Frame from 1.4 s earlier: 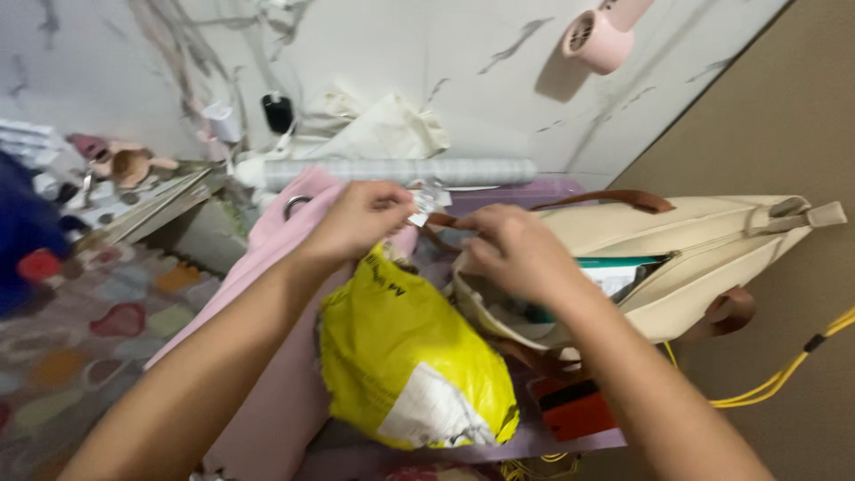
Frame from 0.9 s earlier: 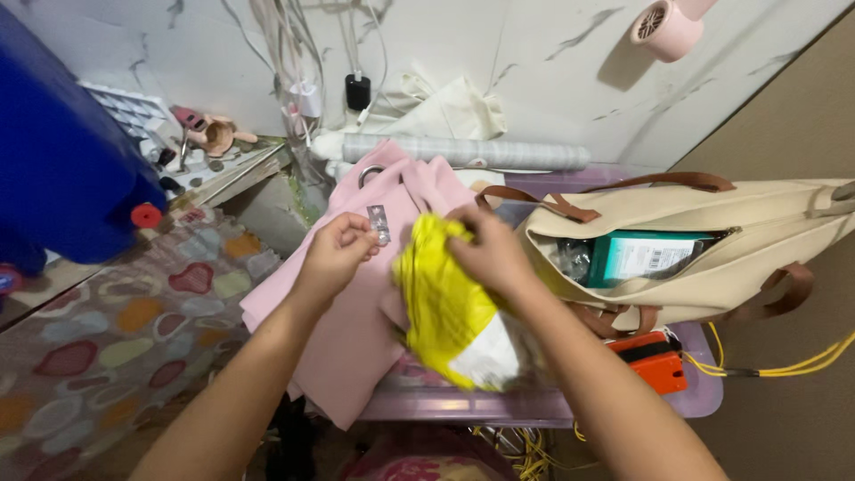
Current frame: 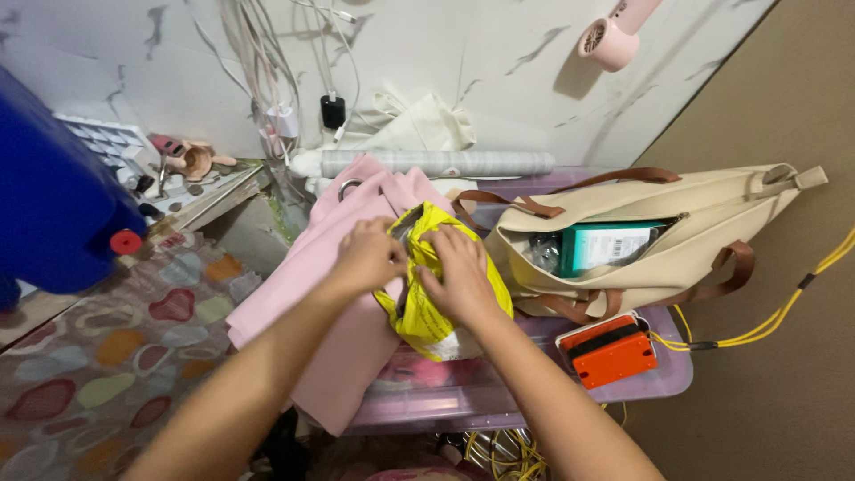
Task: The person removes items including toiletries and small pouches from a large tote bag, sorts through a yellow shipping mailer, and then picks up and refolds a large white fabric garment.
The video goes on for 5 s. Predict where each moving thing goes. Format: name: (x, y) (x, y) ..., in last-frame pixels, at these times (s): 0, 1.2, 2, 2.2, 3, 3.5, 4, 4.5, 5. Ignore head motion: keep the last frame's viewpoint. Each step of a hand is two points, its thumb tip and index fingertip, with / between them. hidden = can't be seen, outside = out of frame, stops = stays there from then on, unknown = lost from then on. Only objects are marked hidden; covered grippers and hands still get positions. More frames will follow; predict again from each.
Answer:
yellow shipping mailer: (441, 287) (488, 269) (440, 296) (432, 301) (439, 307) (503, 301) stops
cream tote bag: (641, 243) (651, 222) (639, 239) (639, 239) (639, 239) (639, 239) (650, 249) (635, 248) (640, 246)
beige adhesive bandage: hidden hidden (378, 215) (371, 233) hidden hidden hidden hidden hidden
left hand: (402, 272)/(399, 266) (448, 198)/(442, 195) (358, 208)/(367, 201) (358, 236)/(365, 226) (440, 269)/(445, 258) (509, 195)/(510, 188) (660, 225)/(659, 211) (672, 208)/(677, 189) (651, 209)/(647, 197)
right hand: (420, 272)/(427, 237) (548, 216)/(557, 175) (436, 263)/(441, 241) (438, 256)/(440, 246) (447, 269)/(457, 241) (498, 261)/(497, 238) (734, 238)/(716, 203) (725, 232)/(702, 190) (723, 241)/(696, 188)

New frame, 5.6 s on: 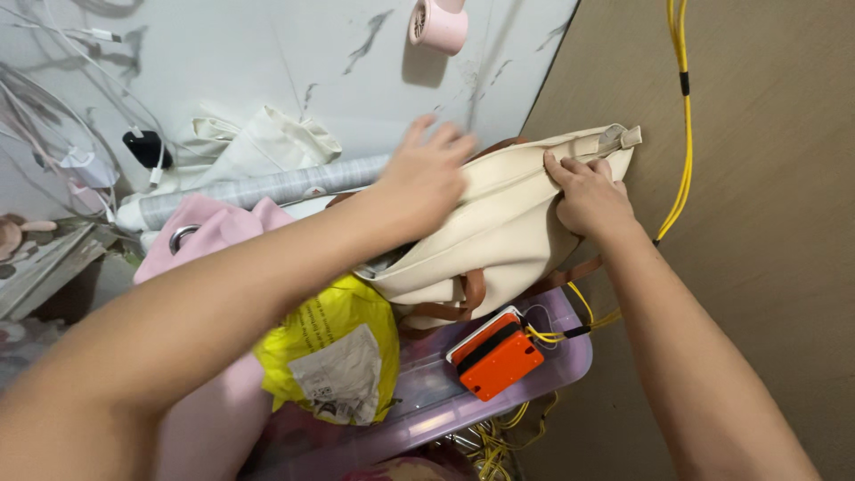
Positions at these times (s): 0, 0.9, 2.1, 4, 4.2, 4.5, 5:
yellow shipping mailer: (331, 353) (331, 353) (331, 353) (331, 353) (331, 353) (331, 353) (286, 401)
cream tote bag: (497, 230) (482, 251) stops
coiled white cable: hidden hidden (416, 181) hidden outside outside hidden
folded pink curtain: (200, 261) (200, 261) (200, 261) (200, 261) (200, 261) (200, 261) (195, 394)
left hand: (447, 201)/(440, 195) (543, 317)/(575, 299) (418, 208)/(413, 192) unknown
right hand: (573, 200)/(547, 154) (559, 346)/(568, 322) (452, 156)/(428, 143) outside (106, 68)/(101, 9) (222, 262)/(202, 199) (299, 358)/(300, 320)

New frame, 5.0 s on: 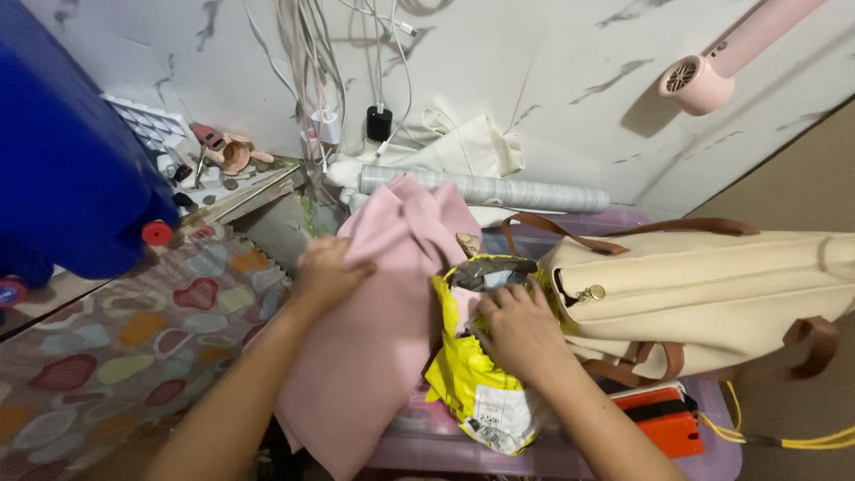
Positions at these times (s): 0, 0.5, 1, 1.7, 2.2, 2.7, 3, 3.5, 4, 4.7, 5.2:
yellow shipping mailer: (484, 363) (493, 362) (541, 349) (531, 335) (531, 335) (511, 392) (514, 393) (495, 355) (491, 300) (494, 352) (477, 364)
folded pink curtain: (374, 321) (363, 351) (251, 305) (259, 346) (314, 355) (378, 359) (365, 350) stops
left hand: (374, 272)/(347, 241) (365, 307)/(357, 286) (197, 270)/(209, 249) (190, 337)/(199, 322) (246, 339)/(256, 322) (384, 313)/(357, 261) (460, 323)/(459, 308) (440, 261)/(434, 252) (469, 260)/(470, 226) (397, 196)/(394, 170) (378, 198)/(375, 174)
right hand: (476, 330)/(483, 298) (444, 326)/(445, 290) (484, 395)/(460, 355) (382, 326)/(374, 293) (426, 306)/(419, 298) (477, 316)/(475, 300) (461, 328)/(470, 299) (529, 279)/(534, 268) (541, 289)/(538, 261) (454, 323)/(454, 313) (437, 253)/(441, 225)

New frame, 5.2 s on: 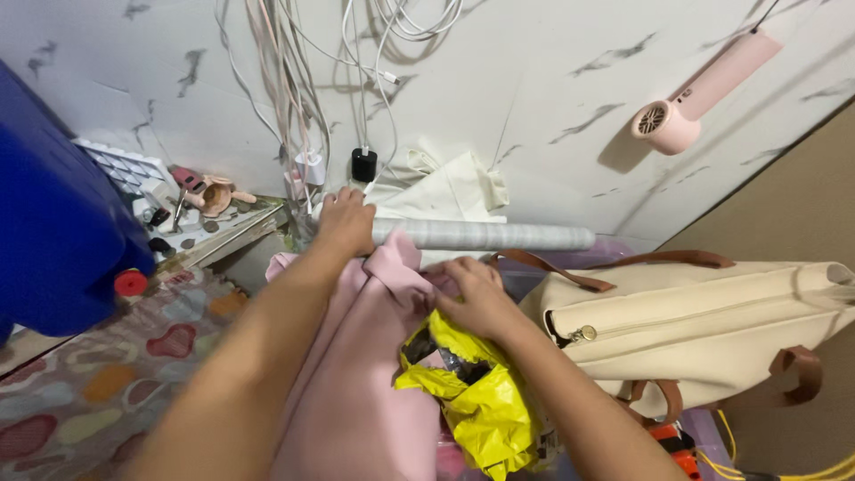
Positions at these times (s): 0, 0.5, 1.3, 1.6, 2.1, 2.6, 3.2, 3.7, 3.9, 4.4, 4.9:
grey patterned roll: (470, 235) (532, 290) stops
white fabric with grommets: (438, 194) (433, 215) (441, 210) (445, 241) (440, 260) (410, 248) (359, 300) (332, 294) (323, 302) (181, 243) (98, 248)
left hand: (370, 239)/(367, 214) (414, 258)/(401, 245) (419, 255)/(417, 246) (452, 315)/(446, 301) (347, 253)/(308, 213) (200, 259)/(167, 222) (306, 291)/(318, 260) (256, 265)/(275, 250) (325, 267)/(326, 254) (92, 193)/(91, 186) outside
right hand: (434, 296)/(436, 267) (425, 299)/(435, 295) (457, 235)/(445, 254) (460, 258)/(470, 255) (479, 260)/(450, 263) (448, 242)/(418, 249) (397, 285)/(392, 272) (393, 316)/(393, 288) (301, 352)/(304, 288) (342, 290)/(344, 260) (277, 290)/(243, 311)

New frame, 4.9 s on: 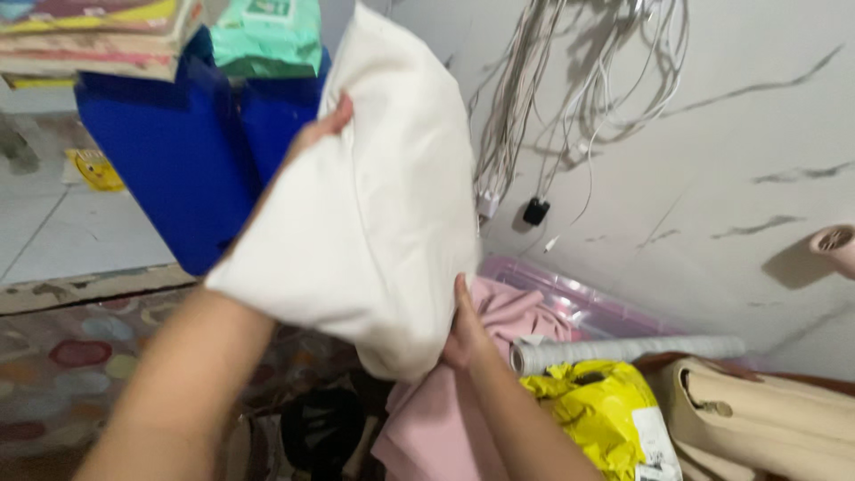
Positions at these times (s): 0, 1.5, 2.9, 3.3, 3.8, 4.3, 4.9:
white fabric with grommets: (374, 207) (543, 361) (542, 322) (487, 336) (448, 332) (437, 360) (476, 364)
left hand: (354, 105)/(398, 128) (507, 459)/(536, 390) (378, 216)/(396, 214) (353, 232)/(366, 227) (297, 226)/(317, 220) (256, 293)/(279, 276) (384, 250)/(400, 245)
right hand: (461, 277)/(422, 286) (618, 377)/(630, 346) (823, 303)/(808, 310) (563, 427)/(623, 358) outside/(520, 456) outside outside

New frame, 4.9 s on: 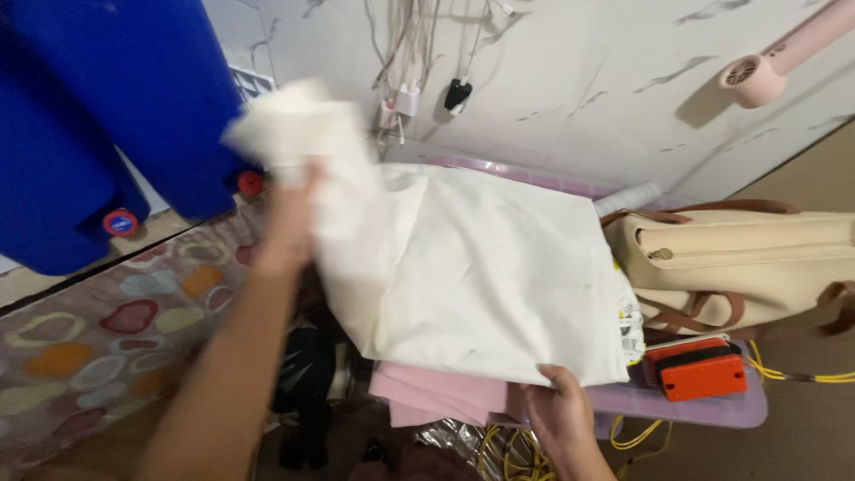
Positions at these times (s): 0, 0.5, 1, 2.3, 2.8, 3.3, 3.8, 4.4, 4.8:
white fabric with grommets: (448, 261) (489, 270) (506, 293) (458, 128) (348, 193) (267, 263) (241, 317) (194, 318) (135, 347)
colorful patterned curtain: (134, 327) (134, 327) (134, 327) (134, 327) (134, 327) (134, 327) outside outside outside
left hand: (311, 167)/(327, 157) (495, 383)/(541, 338) (480, 380)/(538, 370) (426, 148)/(420, 129) (310, 225)/(315, 201) (187, 262)/(177, 253) (133, 299)/(109, 275) outside (15, 335)/outside
right hand: (547, 366)/(535, 358) (564, 383)/(559, 346) (579, 365)/(576, 312) (502, 325)/(515, 278) (395, 211)/(370, 194) (265, 266)/(294, 252) (235, 306)/(261, 308) (184, 309)/(216, 312) (125, 335)/(163, 332)

